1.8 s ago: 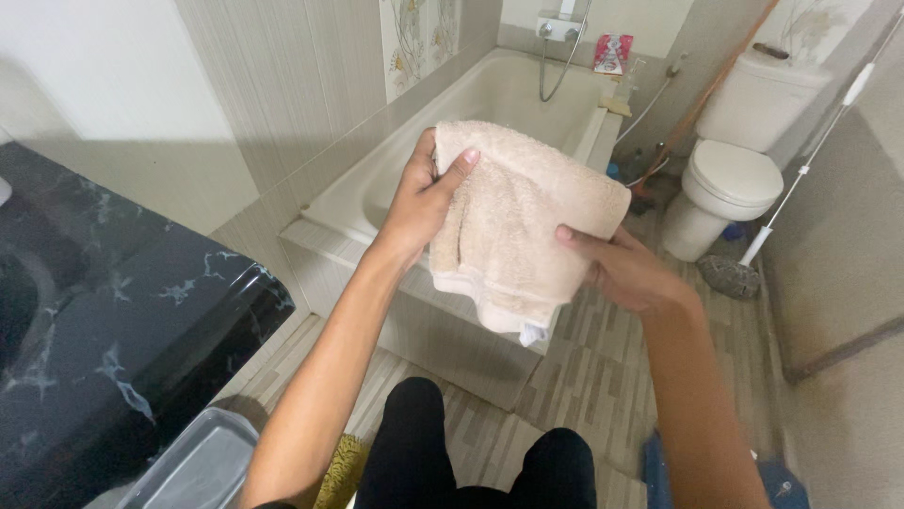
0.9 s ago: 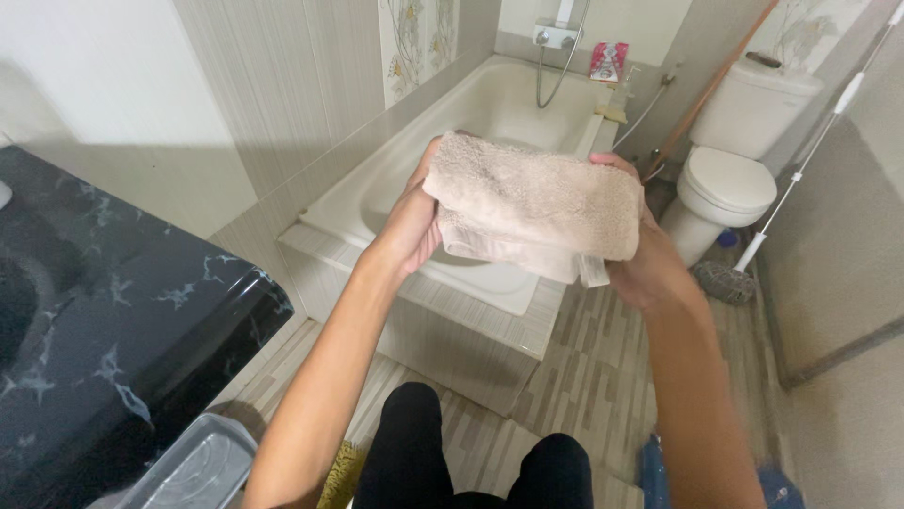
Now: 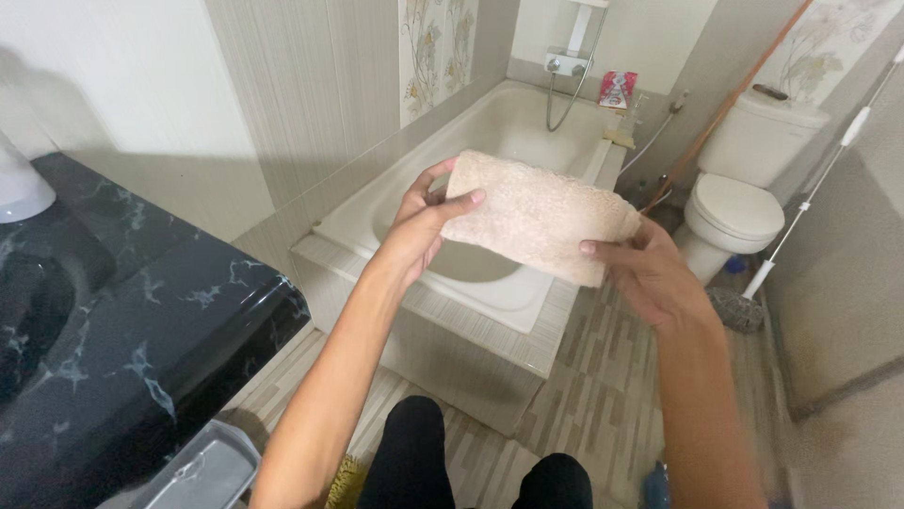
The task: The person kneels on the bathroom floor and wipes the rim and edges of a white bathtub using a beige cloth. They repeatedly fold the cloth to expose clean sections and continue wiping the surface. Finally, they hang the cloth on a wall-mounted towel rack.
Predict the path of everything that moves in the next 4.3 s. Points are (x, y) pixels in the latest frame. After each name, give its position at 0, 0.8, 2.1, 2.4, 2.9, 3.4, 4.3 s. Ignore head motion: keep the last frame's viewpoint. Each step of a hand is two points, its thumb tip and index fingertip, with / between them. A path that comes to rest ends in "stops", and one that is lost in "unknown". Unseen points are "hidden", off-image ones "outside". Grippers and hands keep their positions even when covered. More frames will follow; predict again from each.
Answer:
beige cloth: (537, 216) (521, 258) (424, 302) (419, 281) (472, 306) (478, 296) (484, 303)
left hand: (479, 195)/(459, 163) (518, 250)/(523, 247) (429, 317)/(416, 294) (424, 299)/(414, 279) (473, 321)/(479, 298) (484, 320)/(480, 293) (487, 329)/(488, 304)
right hand: (586, 248)/(589, 198) (520, 275)/(535, 239) (491, 350)/(505, 314) (489, 354)/(503, 316) (496, 348)/(504, 320) (510, 338)/(506, 322) (511, 341)/(511, 329)

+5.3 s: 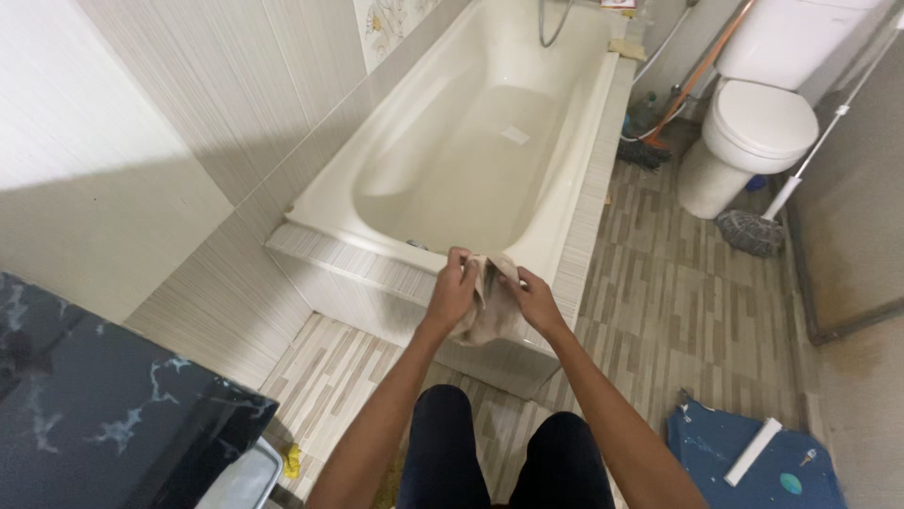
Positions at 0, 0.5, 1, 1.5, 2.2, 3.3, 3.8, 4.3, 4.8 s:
beige cloth: (489, 300) (494, 305) (482, 319) (513, 285) (466, 66) outside outside hidden hidden
left hand: (472, 263)/(467, 258) (449, 258)/(459, 233) (396, 260)/(409, 235) (400, 197)/(398, 182) outside outside unknown
right hand: (508, 280)/(506, 278) (520, 289)/(537, 269) (592, 281)/(594, 261) (636, 214)/(617, 210) outside/(569, 7) outside outside unknown

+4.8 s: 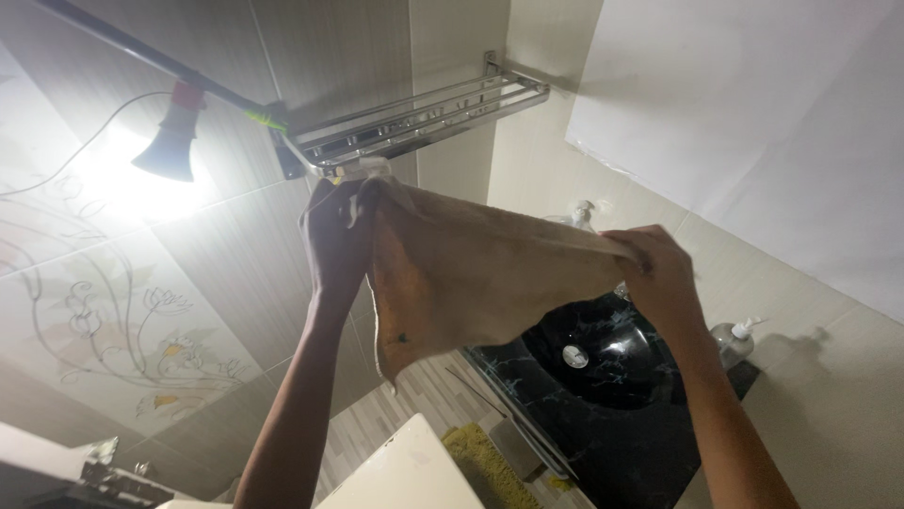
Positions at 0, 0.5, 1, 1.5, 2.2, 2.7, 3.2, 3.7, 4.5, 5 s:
beige cloth: (480, 271) (488, 212) (437, 163) (409, 147) (409, 153) (408, 138) (414, 147) (413, 132) (412, 135) (417, 123)
left hand: (370, 183)/(370, 180) (378, 157)/(382, 141) (351, 149)/(349, 118) (376, 133)/(335, 77) (376, 106)/(370, 119) (395, 134)/(383, 107) (386, 109)/(376, 121) (396, 120)/(374, 103) (394, 124)/(367, 111) (408, 129)/(372, 106)
right hand: (610, 253)/(608, 234) (613, 175)/(603, 164) (492, 166)/(520, 113) (446, 123)/(479, 67) (446, 105)/(449, 120) (442, 124)/(439, 107) (456, 104)/(450, 109) (445, 94)/(446, 105) (453, 95)/(443, 90) (461, 93)/(450, 85)

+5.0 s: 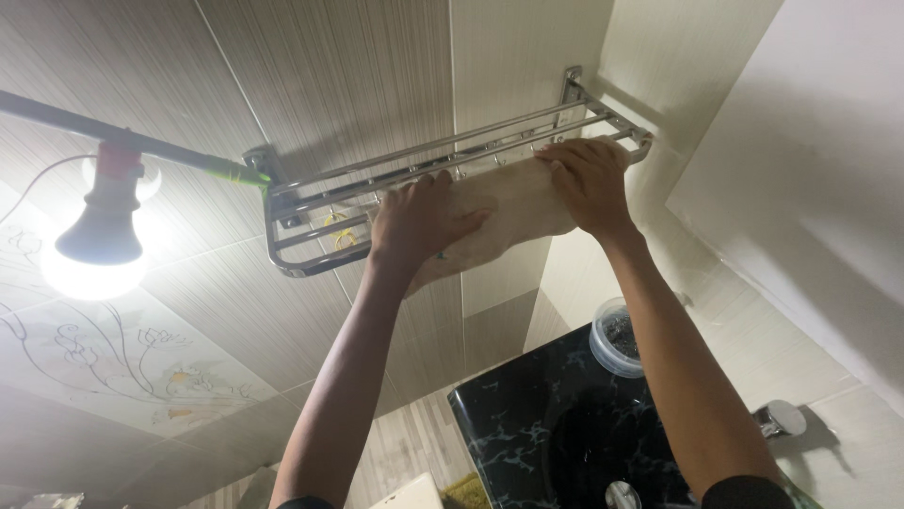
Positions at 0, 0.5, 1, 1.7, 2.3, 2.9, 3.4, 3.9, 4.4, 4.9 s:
beige cloth: (501, 209) (490, 235) (497, 231) (520, 246) (527, 239) (527, 239) hidden hidden hidden hidden
left hand: (491, 219)/(444, 193) (426, 184)/(426, 186) (475, 230)/(446, 206) (470, 223)/(473, 208) (476, 198)/(477, 204) outside unknown
right hand: (560, 164)/(543, 154) (550, 175)/(544, 167) (536, 187)/(527, 173) (591, 244)/(574, 220) (745, 339)/(724, 366) outside unknown

